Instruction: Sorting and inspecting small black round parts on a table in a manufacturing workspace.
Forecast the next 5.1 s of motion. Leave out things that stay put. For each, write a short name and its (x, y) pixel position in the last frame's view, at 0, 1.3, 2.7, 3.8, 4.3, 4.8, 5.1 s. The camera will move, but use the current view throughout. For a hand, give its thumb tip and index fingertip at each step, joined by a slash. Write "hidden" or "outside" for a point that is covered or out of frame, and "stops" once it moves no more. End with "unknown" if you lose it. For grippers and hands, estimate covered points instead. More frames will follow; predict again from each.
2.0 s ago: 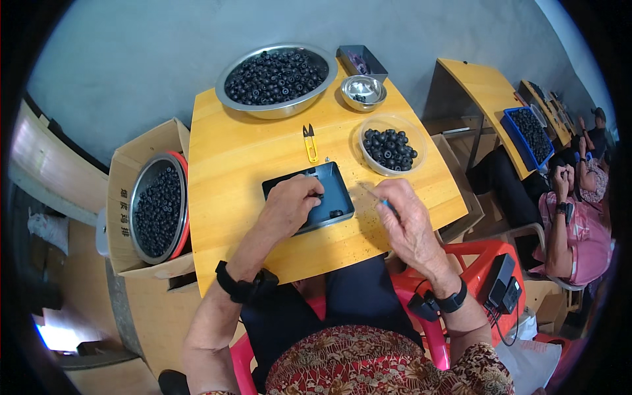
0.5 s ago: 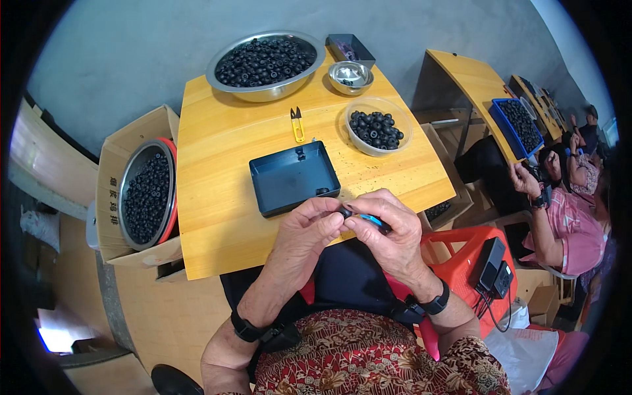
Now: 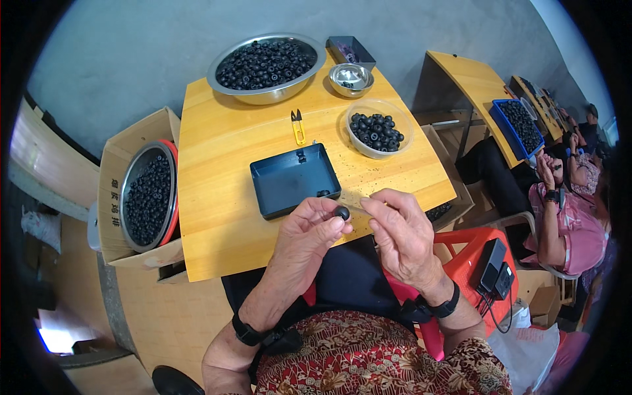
blue-handled knife: (361, 204) hidden (401, 223) (397, 219) (405, 213) (399, 219) (399, 195)
small black round part: (342, 213) (356, 221) (371, 220) (370, 211) (376, 212) (375, 211) (375, 186)
left hand: (336, 220)/(336, 207) (348, 233)/(341, 225) (364, 229)/(360, 215) (360, 217)/(358, 207) (365, 217)/(362, 208) (363, 217)/(362, 207) (360, 196)/(364, 183)
right hand: (372, 222)/(369, 201) (389, 208)/(385, 187) (374, 236)/(384, 211) (376, 225)/(385, 206) (379, 224)/(388, 200) (376, 225)/(385, 202) (378, 196)/(383, 177)

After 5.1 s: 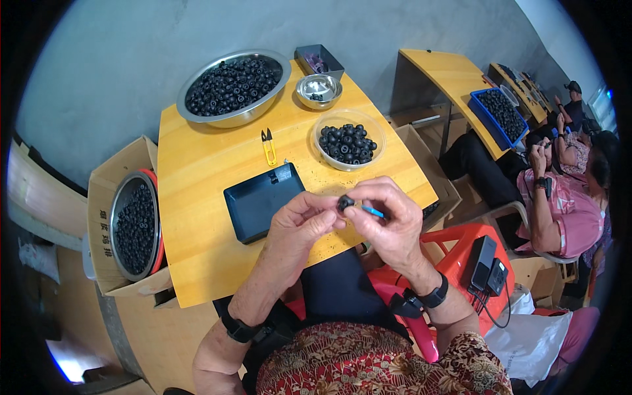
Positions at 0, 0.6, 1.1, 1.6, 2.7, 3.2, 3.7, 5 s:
blue-handled knife: (371, 210) (386, 140) (368, 184) (360, 229) (351, 267) (362, 252) (338, 232) (474, 201)
small black round part: (297, 214) (297, 214) (296, 192) (319, 226) (332, 239) (332, 240) (322, 244) (238, 177)
left hand: (331, 215)/(335, 202) (289, 215)/(298, 200) (300, 206)/(304, 196) (326, 230)/(327, 214) (330, 236)/(335, 224) (331, 236)/(335, 225) (320, 237)/(325, 224) (223, 170)/(222, 169)
right hand: (350, 214)/(353, 194) (377, 141)/(378, 133) (355, 187)/(352, 175) (341, 235)/(337, 214) (357, 252)/(347, 239) (363, 247)/(358, 226) (352, 235)/(343, 205) (465, 211)/(467, 212)

